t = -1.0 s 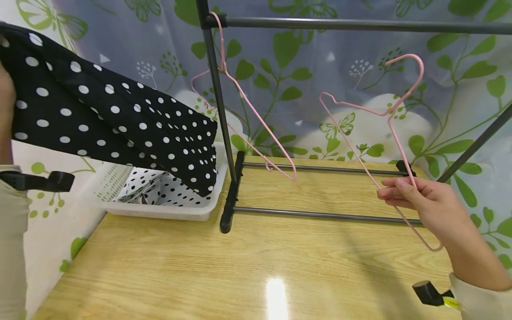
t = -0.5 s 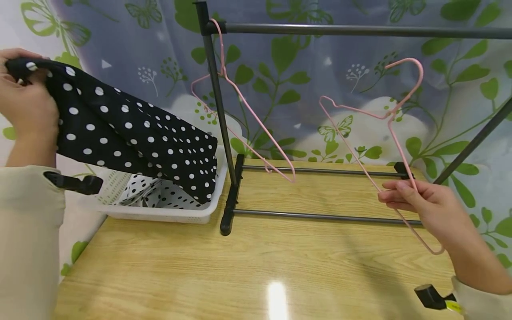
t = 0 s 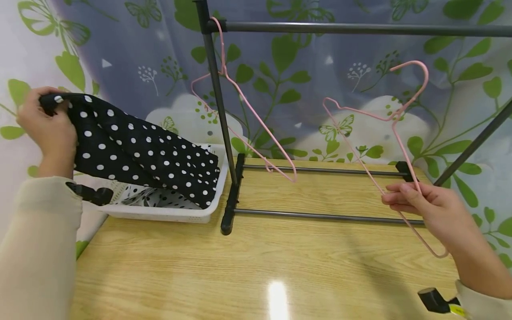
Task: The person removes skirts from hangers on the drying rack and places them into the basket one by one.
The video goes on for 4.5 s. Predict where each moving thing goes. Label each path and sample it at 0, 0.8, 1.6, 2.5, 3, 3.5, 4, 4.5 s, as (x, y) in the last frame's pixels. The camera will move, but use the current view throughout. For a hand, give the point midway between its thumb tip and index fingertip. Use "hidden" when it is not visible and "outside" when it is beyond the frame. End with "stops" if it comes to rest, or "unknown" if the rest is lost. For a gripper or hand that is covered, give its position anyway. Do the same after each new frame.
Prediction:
black skirt with white polka dots: (136, 149) (148, 173) (158, 176) (173, 179) (175, 181) (171, 181) (159, 176) (159, 176)
pink wire hanger: (388, 155) (375, 156) (369, 157) (364, 157) (367, 156) (365, 154) (361, 152) (357, 148)
left hand: (73, 95) (105, 131) (138, 145) (176, 163) (182, 164) (186, 154) (191, 144) (197, 131)
right hand: (384, 187) (373, 187) (368, 188) (363, 188) (367, 189) (365, 186) (361, 185) (359, 180)

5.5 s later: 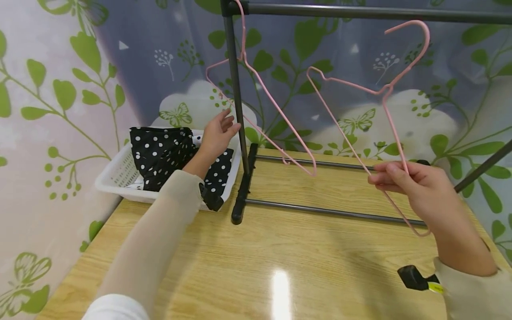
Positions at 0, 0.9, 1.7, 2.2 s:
pink wire hanger: (374, 127) (363, 110) (341, 96) hidden
left hand: (236, 118) (249, 135) (249, 136) unknown
right hand: (374, 167) (361, 151) (342, 135) unknown

